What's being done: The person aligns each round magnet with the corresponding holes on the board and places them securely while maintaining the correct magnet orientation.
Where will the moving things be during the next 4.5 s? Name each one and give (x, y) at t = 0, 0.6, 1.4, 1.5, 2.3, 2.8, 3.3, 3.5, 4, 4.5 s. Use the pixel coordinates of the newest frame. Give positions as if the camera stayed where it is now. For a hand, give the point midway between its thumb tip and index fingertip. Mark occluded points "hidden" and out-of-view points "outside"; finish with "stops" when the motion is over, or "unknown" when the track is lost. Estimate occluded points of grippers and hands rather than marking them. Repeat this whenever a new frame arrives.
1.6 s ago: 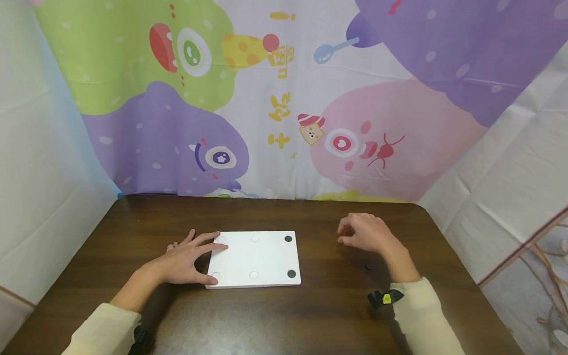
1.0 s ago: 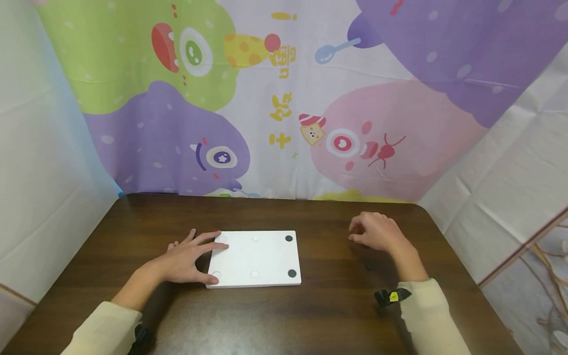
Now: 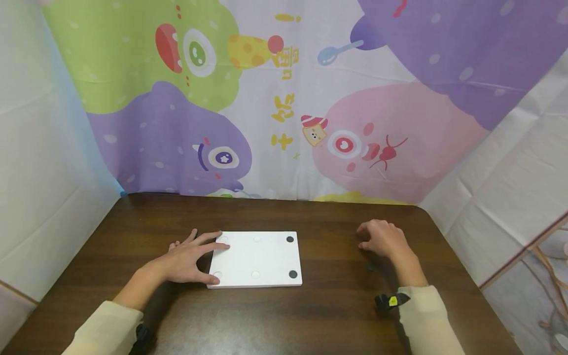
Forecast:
round black magnet: hidden hidden (368, 244) (368, 244) (367, 244) (367, 244) (366, 241) (363, 241) (356, 240) (347, 240)
right hand: (352, 238) (358, 242) (359, 243) (359, 243) (359, 243) (358, 243) (356, 240) (354, 240) (347, 240) (339, 238)

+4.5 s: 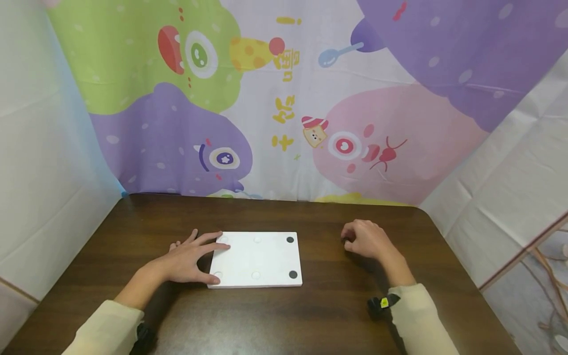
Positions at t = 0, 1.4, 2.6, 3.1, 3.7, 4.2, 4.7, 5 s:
round black magnet: (347, 241) (324, 244) (304, 250) (295, 253) (284, 258) (274, 261) (266, 265) (260, 269)
right hand: (339, 239) (317, 243) (297, 250) (289, 253) (280, 257) (271, 260) (263, 264) (258, 267)

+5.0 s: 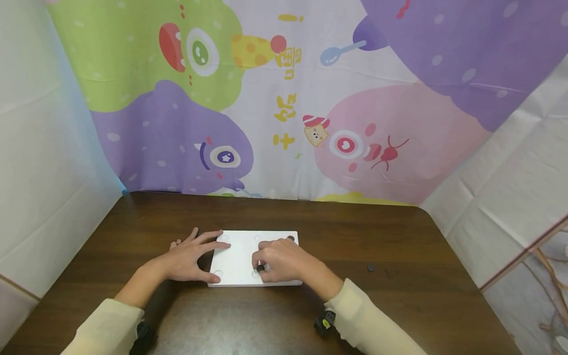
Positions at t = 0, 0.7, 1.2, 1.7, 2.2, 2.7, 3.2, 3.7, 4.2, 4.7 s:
right hand: (258, 266) (256, 270) (256, 270) (256, 271) (255, 270) (262, 263) (273, 256) (287, 247) (302, 244) (316, 244)

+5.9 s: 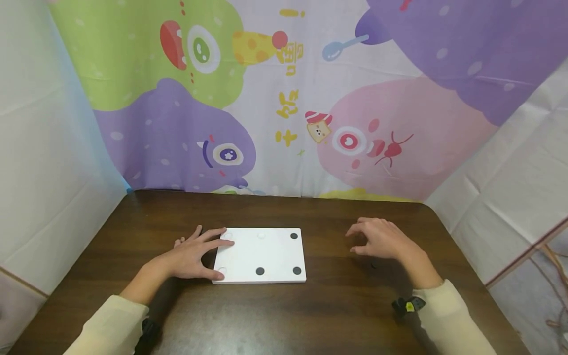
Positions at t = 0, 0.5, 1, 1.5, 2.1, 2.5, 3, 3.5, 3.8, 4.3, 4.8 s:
round black magnet: (375, 266) (375, 266) (375, 266) (375, 266) (371, 261) (372, 261) (372, 261) (368, 255) (366, 253) (358, 247) (351, 242)
right hand: (344, 242) (354, 250) (363, 256) (364, 258) (367, 260) (367, 259) (367, 259) (363, 254) (361, 251) (352, 247) (345, 242)

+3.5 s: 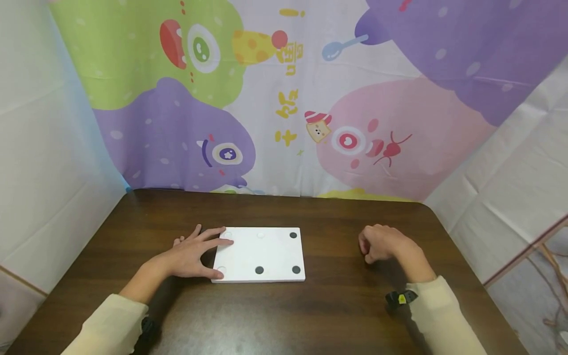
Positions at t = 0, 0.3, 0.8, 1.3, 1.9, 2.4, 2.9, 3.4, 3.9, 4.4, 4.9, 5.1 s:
round black magnet: (367, 254) (365, 252) (357, 246) (350, 242) (343, 239) (338, 235) (331, 234) (325, 232) (316, 232) (306, 231) (299, 230) (297, 229)
right hand: (362, 253) (360, 250) (351, 247) (344, 241) (338, 238) (332, 235) (326, 234) (318, 232) (310, 233) (301, 232) (294, 232) (292, 232)

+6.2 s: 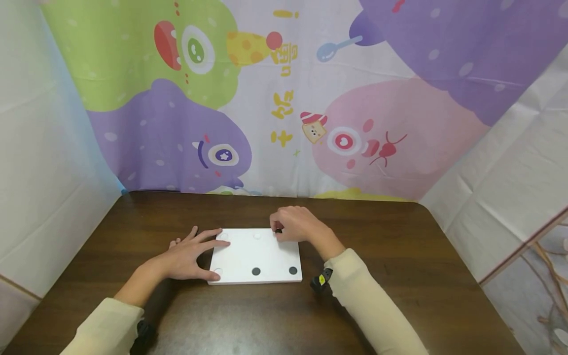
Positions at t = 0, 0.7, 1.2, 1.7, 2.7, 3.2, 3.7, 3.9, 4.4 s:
round black magnet: (279, 231) (268, 229) (261, 229) (258, 229) stops
right hand: (276, 232) (266, 230) (259, 230) (255, 231) stops

